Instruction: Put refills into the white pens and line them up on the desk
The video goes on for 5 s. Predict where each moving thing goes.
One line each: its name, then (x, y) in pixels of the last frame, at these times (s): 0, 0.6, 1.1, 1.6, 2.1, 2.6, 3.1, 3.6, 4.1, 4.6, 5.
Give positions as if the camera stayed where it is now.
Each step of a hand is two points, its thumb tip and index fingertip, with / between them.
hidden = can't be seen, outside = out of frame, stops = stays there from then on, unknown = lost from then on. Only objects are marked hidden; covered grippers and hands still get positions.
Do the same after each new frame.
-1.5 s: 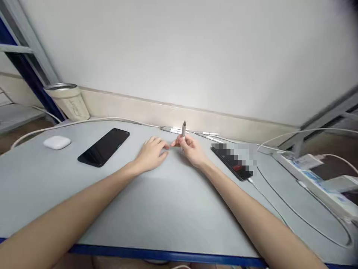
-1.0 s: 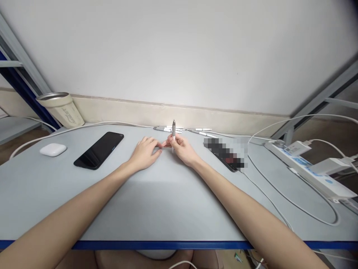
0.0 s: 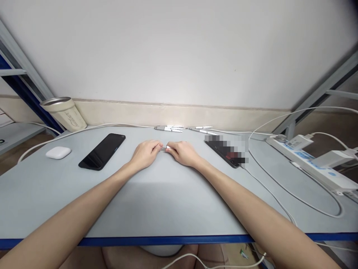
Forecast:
left hand: (161, 144)/(160, 152) (161, 147)/(163, 144) (160, 145)/(162, 143) (161, 146)/(161, 143) (161, 146)/(162, 145) stops

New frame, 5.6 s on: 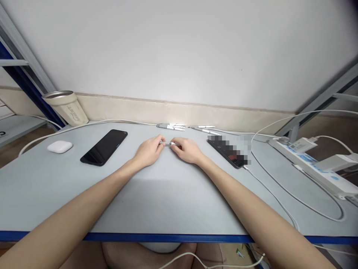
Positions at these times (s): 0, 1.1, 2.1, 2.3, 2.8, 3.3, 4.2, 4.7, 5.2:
white pen with grey grip: (171, 144) (171, 145) (177, 145) (177, 145) (177, 144) (178, 144) (183, 136) (178, 133) (176, 144)
small metal pen spring: hidden hidden hidden hidden hidden (167, 157) (165, 151) (164, 148) (162, 142)
left hand: (164, 144)/(165, 143) (166, 146)/(168, 144) (161, 142)/(163, 144) (161, 142)/(163, 144) (155, 144)/(160, 145) (159, 147)/(163, 147) (161, 147)/(162, 149) (163, 144)/(161, 151) (159, 140)/(160, 143)
right hand: (173, 145)/(171, 146) (171, 146)/(171, 149) (174, 145)/(172, 147) (173, 146)/(172, 147) (175, 146)/(174, 147) (175, 144)/(174, 146) (176, 136)/(181, 142) (176, 133)/(181, 144) (174, 144)/(172, 147)

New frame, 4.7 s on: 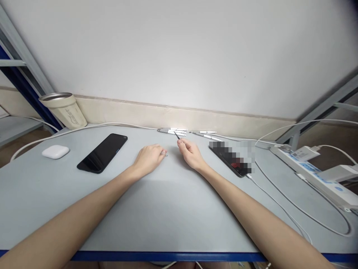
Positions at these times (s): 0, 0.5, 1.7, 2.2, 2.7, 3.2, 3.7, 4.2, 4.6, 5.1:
white pen with grey grip: (181, 140) (178, 152) (175, 154) (175, 153) (174, 153) (174, 154) (174, 154) (174, 154) (176, 154) (173, 154)
small metal pen spring: (166, 155) (164, 148) (166, 151) hidden hidden hidden hidden hidden hidden hidden
left hand: (165, 152)/(162, 159) (161, 147)/(162, 150) (162, 150)/(163, 148) (159, 150)/(163, 152) (159, 152)/(165, 151) (160, 153)/(165, 151) (163, 153)/(168, 151) stops
right hand: (179, 141)/(184, 152) (176, 152)/(174, 155) (175, 154)/(173, 157) (175, 154)/(173, 158) (175, 154)/(172, 158) (174, 155)/(172, 158) (174, 155)/(172, 158) (174, 155)/(173, 158) (177, 156)/(174, 154) (173, 155)/(169, 154)

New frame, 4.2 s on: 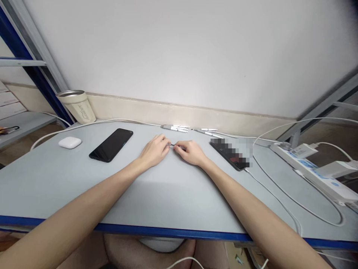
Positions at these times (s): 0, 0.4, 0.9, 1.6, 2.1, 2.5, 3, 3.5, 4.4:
right hand: (176, 147)/(175, 151) (179, 148)/(176, 146) (175, 147)/(172, 146) (174, 148)/(172, 146) (174, 147)/(172, 146) (175, 147)/(173, 146) stops

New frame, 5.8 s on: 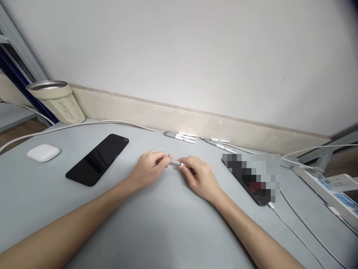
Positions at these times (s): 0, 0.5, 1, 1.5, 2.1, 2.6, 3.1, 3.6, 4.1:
white pen with grey grip: (181, 164) (182, 165) (182, 160) (184, 155) (180, 157) (176, 160) (185, 140) (179, 142) (179, 142)
white pen with grey grip: (219, 146) (219, 146) (219, 146) (219, 146) (219, 146) (219, 146) (216, 145) (212, 144) (207, 143)
left hand: (170, 156)/(164, 169) (172, 160)/(169, 165) (167, 155)/(167, 161) (166, 152)/(161, 166) (166, 153)/(159, 167) (162, 151)/(161, 161) (161, 155)/(163, 153) (162, 157)/(163, 156) (162, 158)/(163, 157)
right hand: (183, 167)/(178, 164) (182, 168)/(179, 165) (185, 163)/(185, 165) (199, 153)/(196, 151) (195, 155)/(195, 160) (184, 163)/(186, 164) (184, 142)/(193, 145) (218, 148)/(218, 147) (209, 142)/(208, 142)

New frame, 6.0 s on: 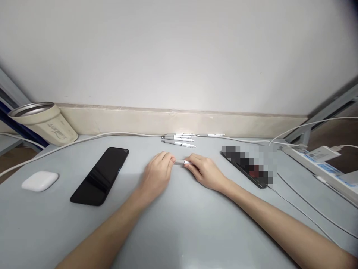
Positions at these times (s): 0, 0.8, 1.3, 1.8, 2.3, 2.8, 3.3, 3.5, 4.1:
left hand: (173, 160)/(175, 165) (177, 163)/(176, 173) (177, 168)/(179, 164) (176, 167)/(177, 166) (177, 167)/(177, 168) (177, 166)/(177, 169) (177, 165)/(177, 169) (176, 168)/(182, 164) (178, 170)/(183, 164)

